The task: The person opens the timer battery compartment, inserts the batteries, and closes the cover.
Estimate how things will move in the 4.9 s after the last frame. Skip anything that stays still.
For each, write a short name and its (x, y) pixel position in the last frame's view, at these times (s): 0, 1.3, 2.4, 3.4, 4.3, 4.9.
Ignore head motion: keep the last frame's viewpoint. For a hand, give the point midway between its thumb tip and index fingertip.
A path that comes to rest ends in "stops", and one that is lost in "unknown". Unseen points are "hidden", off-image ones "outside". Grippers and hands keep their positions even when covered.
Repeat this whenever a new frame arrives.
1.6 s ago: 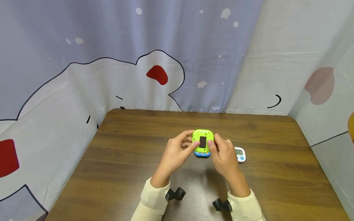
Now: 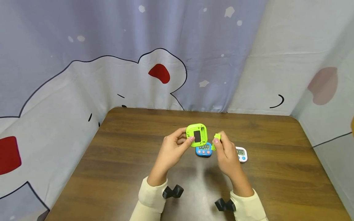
green timer: (197, 135) (194, 134) (194, 134) (193, 134) (191, 133) (186, 131)
green battery cover: (216, 140) (193, 159) (191, 173) stops
left hand: (191, 134) (189, 133) (189, 133) (188, 133) (186, 132) (181, 130)
right hand: (212, 141) (192, 158) (191, 172) (190, 171) (183, 168) (176, 152)

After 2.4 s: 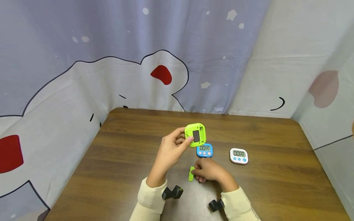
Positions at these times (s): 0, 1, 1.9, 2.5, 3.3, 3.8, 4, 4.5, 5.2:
green timer: (196, 135) (195, 134) (193, 134) (188, 132) stops
left hand: (190, 134) (190, 134) (187, 133) (183, 130) stops
right hand: (192, 172) (191, 171) (184, 168) (178, 153) (175, 150) stops

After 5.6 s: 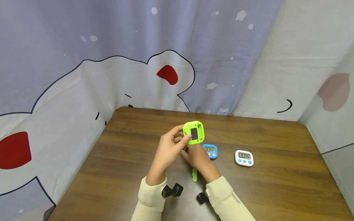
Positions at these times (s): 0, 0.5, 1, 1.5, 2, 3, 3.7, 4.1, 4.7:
blue AAA battery: (185, 149) (187, 147) (196, 140) (207, 130) (203, 131) stops
right hand: (182, 148) (186, 146) (196, 134) (205, 131) (202, 133) (202, 134) (204, 134) (203, 135) (202, 136)

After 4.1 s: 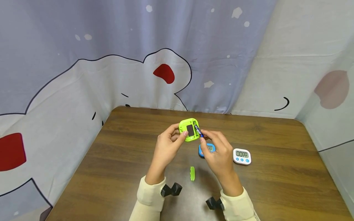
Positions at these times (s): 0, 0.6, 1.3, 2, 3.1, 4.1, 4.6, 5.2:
green timer: (189, 130) (191, 131) (191, 133) (194, 136) stops
blue AAA battery: (199, 131) (198, 131) (198, 134) (201, 138) stops
left hand: (185, 128) (186, 129) (186, 131) (189, 133) (190, 135) stops

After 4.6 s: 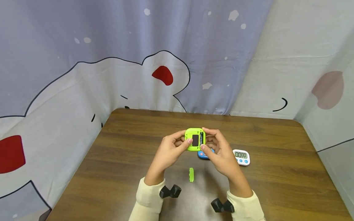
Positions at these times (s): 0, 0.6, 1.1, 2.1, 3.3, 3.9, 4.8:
right hand: (199, 137) (199, 136) (199, 135) (196, 134) (191, 153) (189, 169) (189, 174)

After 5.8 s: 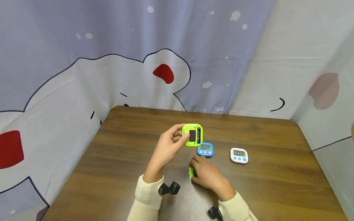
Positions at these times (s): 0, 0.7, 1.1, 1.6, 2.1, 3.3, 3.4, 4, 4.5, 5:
green timer: (192, 135) (192, 135) (192, 135) (192, 135) (193, 135) (196, 138) (197, 138) (203, 142) stops
green battery cover: (191, 173) (191, 172) (191, 173) (190, 170) (192, 160) (210, 150) (211, 149) (215, 147) stops
blue AAA battery: (199, 136) (198, 136) (199, 136) (198, 136) (199, 137) (202, 139) (204, 140) (209, 144) stops
left hand: (187, 131) (187, 131) (187, 131) (187, 131) (187, 131) (191, 133) (192, 134) (197, 137) stops
right hand: (189, 171) (190, 171) (189, 168) (187, 165) (190, 157) (209, 148) (211, 147) (214, 145) stops

